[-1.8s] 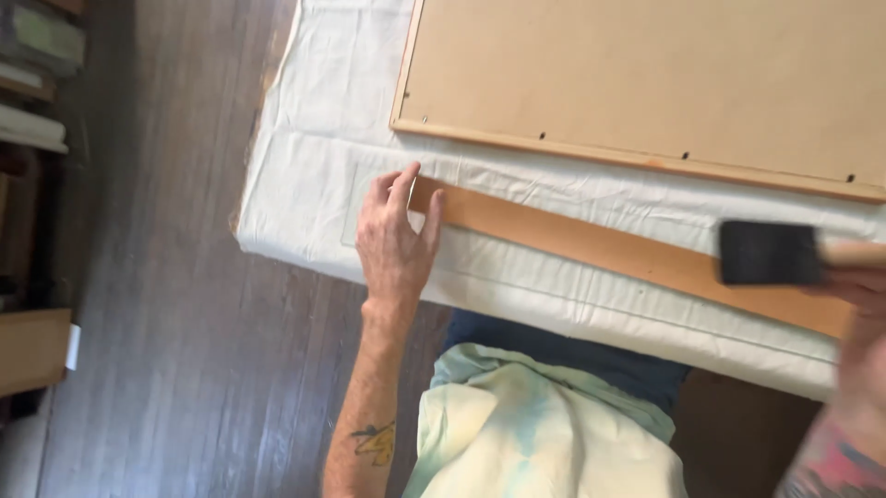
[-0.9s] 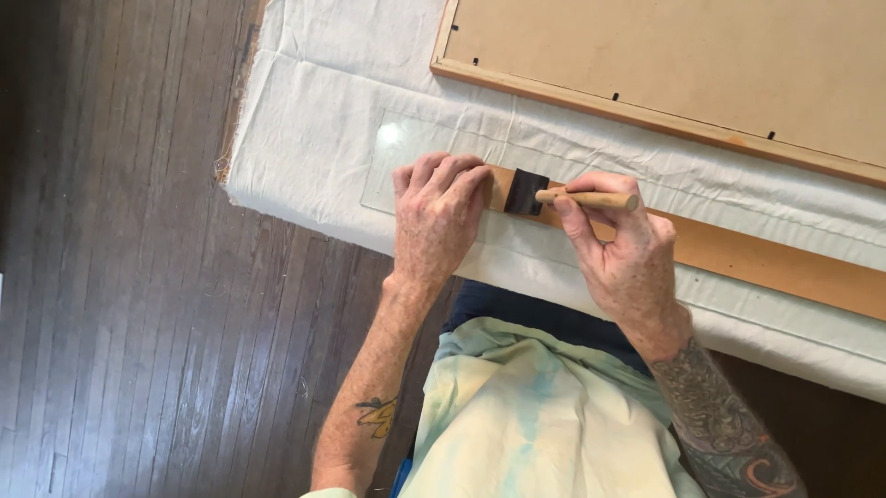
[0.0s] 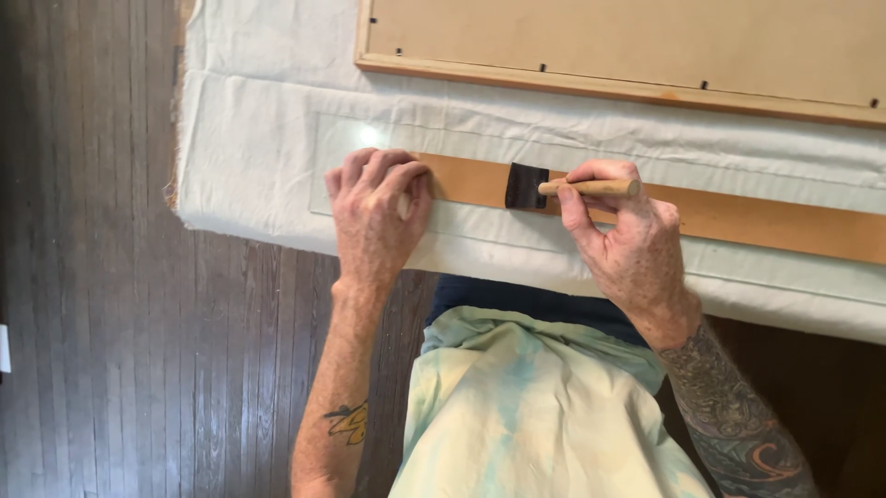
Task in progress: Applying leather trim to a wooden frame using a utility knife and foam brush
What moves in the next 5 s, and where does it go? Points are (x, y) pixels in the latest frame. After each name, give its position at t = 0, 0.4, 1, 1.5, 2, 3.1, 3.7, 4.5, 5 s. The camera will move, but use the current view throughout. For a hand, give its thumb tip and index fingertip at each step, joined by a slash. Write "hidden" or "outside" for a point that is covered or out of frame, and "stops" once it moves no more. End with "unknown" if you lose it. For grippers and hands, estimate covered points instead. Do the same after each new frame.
foam brush with wooden handle: (556, 188) (647, 207) (805, 230) outside (739, 220) outside (456, 179) (392, 160) (705, 150)
long brown tape strip: (678, 209) (678, 209) (678, 209) (678, 209) (678, 209) (678, 209) (678, 209) (678, 209) (626, 203)
left hand: (422, 181)/(428, 172) (418, 188)/(431, 176) (419, 181)/(433, 177) (417, 182)/(431, 180) (415, 182)/(429, 174) (505, 236)/(528, 207) (646, 272)/(594, 221) (645, 267)/(588, 214) (601, 262)/(593, 192)
right hand: (569, 185)/(577, 182) (663, 203)/(675, 203) (828, 230)/(842, 228) outside (751, 229)/(773, 212) outside (447, 190)/(480, 171) (378, 166)/(393, 146) unknown

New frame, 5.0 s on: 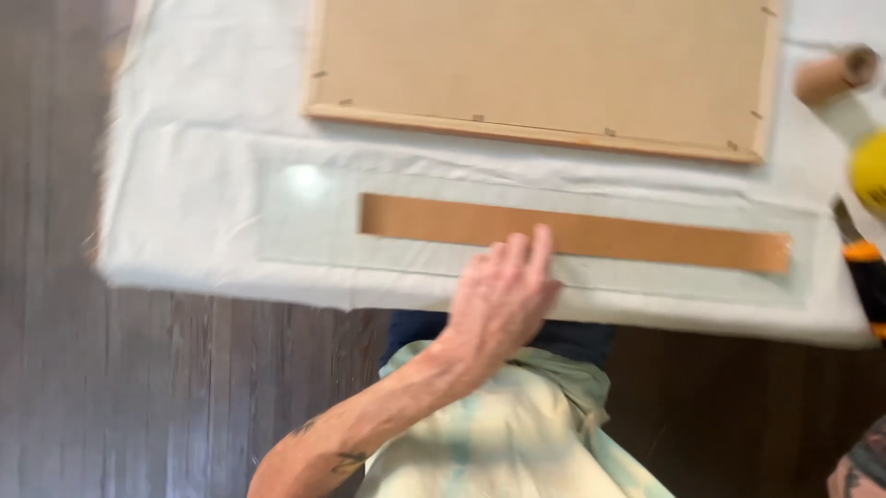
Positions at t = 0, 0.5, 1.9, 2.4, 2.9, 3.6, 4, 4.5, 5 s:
foam brush with wooden handle: (635, 188) outside hidden hidden hidden hidden hidden hidden hidden
long brown tape strip: (570, 234) (580, 222) (625, 238) (610, 243) (625, 154) (551, 128) stops
left hand: (554, 288)/(542, 226) (533, 237)/(552, 194) (481, 217)/(488, 160) (406, 220)/(416, 162) (338, 136)/(328, 61) (319, 97)/(325, 40) (321, 101)/(324, 45) (316, 106)/(319, 49) (314, 103)/(315, 50)

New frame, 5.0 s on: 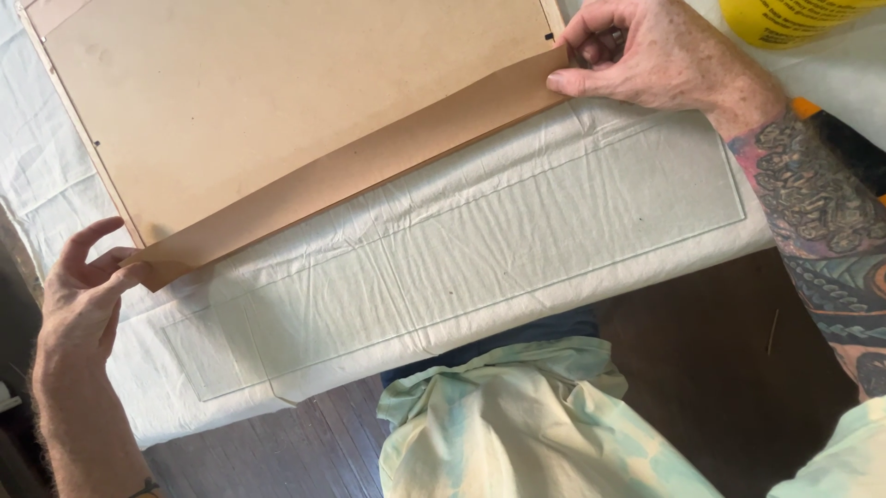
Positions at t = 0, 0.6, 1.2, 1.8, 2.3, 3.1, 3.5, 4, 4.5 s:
right hand: (552, 84)/(563, 62) (559, 66)/(557, 64) (553, 78)/(552, 70) (554, 77)/(550, 69) (563, 69)/(549, 65) (567, 97)/(556, 60) (566, 103)/(574, 85) (562, 99)/(569, 94) (563, 90)/(576, 95)

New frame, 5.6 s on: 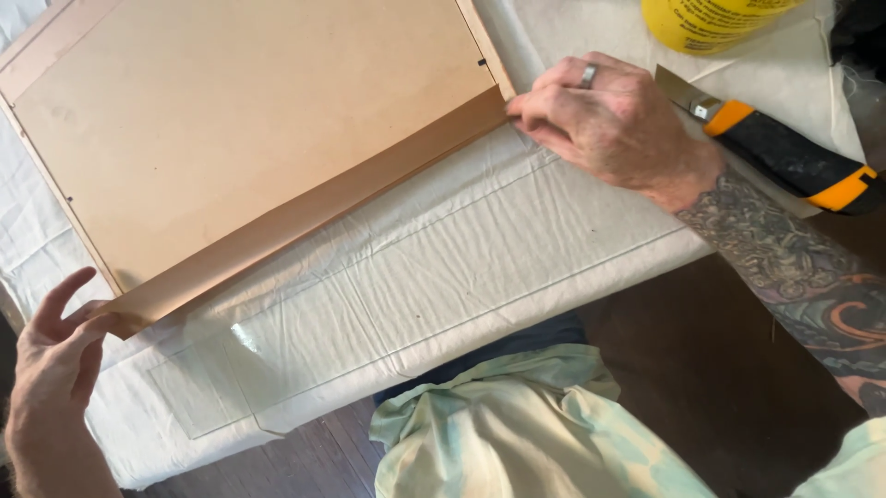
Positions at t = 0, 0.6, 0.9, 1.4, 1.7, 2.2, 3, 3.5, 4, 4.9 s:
long brown tape strip: (312, 212) (304, 215) (303, 217) (304, 215) (303, 214) (322, 210) (309, 217) (314, 218) (319, 214) (330, 211)
right hand: (515, 117)/(519, 105) (490, 118)/(517, 135) (490, 117)/(523, 138) (502, 120)/(503, 120) (497, 123)/(502, 118) (504, 75)/(499, 62) (503, 102)/(503, 85) (505, 106)/(492, 58) (505, 106)/(491, 54) (516, 116)/(519, 51)

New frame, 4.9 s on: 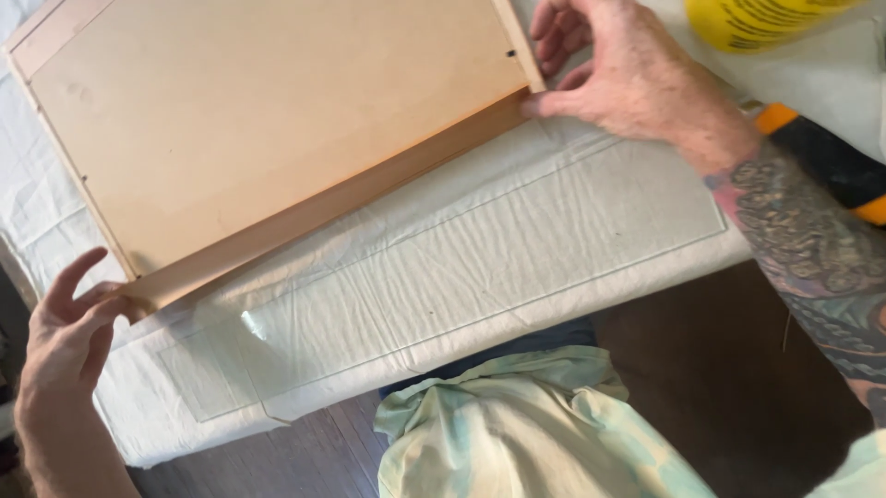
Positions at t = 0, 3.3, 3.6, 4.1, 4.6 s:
long brown tape strip: (332, 205) (358, 189) stops
left hand: (124, 303)/(107, 249) (137, 314)/(132, 318) (199, 307)/(164, 296) (156, 302)/(160, 296) (156, 300)/(161, 299)
right hand: (528, 115)/(534, 47) (298, 298)/(260, 285) (241, 326)/(194, 314) (233, 312)/(172, 305) (268, 296)/(233, 284)

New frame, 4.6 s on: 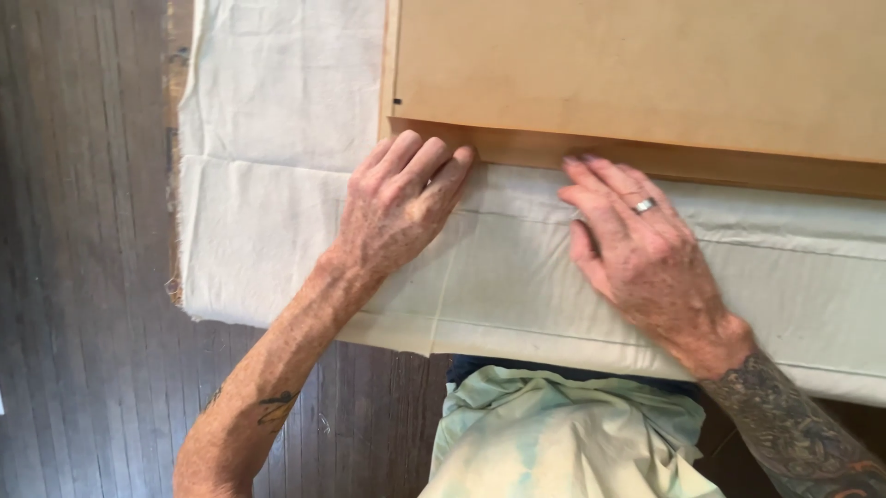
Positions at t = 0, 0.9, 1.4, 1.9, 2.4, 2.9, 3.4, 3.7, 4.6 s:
left hand: (452, 153)/(459, 155) (559, 166)/(559, 171) (566, 165)/(560, 176) (602, 168)/(616, 181) (656, 170)/(662, 183) (678, 180)/(655, 195) (740, 184)/(762, 182) (769, 180)/(787, 182) outside
right hand: (578, 223)/(564, 191) (624, 185)/(627, 190) (629, 186)/(632, 197) (758, 193)/(757, 201) (756, 194)/(756, 199) (791, 189)/(782, 202) (882, 198)/outside outside outside

